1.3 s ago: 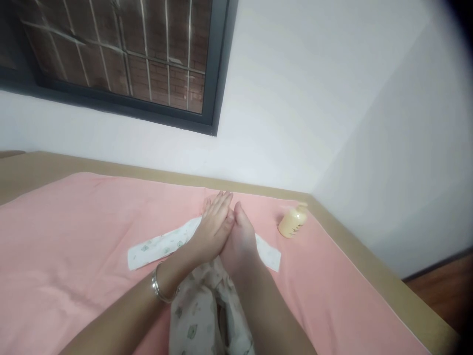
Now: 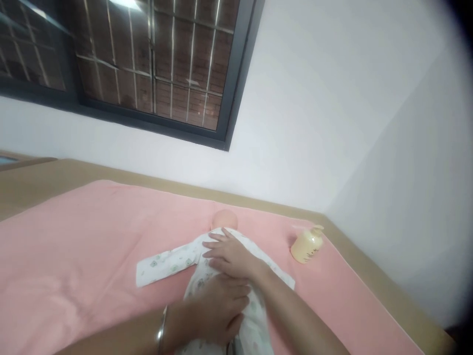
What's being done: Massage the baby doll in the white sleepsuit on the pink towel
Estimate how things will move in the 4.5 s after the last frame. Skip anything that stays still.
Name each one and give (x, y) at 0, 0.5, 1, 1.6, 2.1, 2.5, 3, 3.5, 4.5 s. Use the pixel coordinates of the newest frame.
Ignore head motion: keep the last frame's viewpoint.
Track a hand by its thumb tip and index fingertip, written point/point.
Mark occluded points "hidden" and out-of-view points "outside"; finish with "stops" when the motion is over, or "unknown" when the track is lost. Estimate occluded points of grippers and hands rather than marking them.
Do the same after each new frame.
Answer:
right hand: (210, 260)/(203, 254) (214, 250)/(202, 248) (219, 268)/(207, 255) (219, 266)/(205, 254) (213, 265)/(205, 250) (224, 268)/(213, 250) (227, 256)/(228, 236) (223, 251)/(216, 238) (227, 274)/(217, 269)

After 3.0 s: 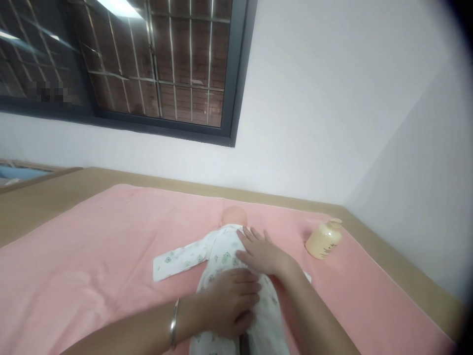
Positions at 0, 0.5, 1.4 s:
right hand: (236, 252)/(237, 232) (233, 247)/(226, 235) (237, 270)/(228, 265)

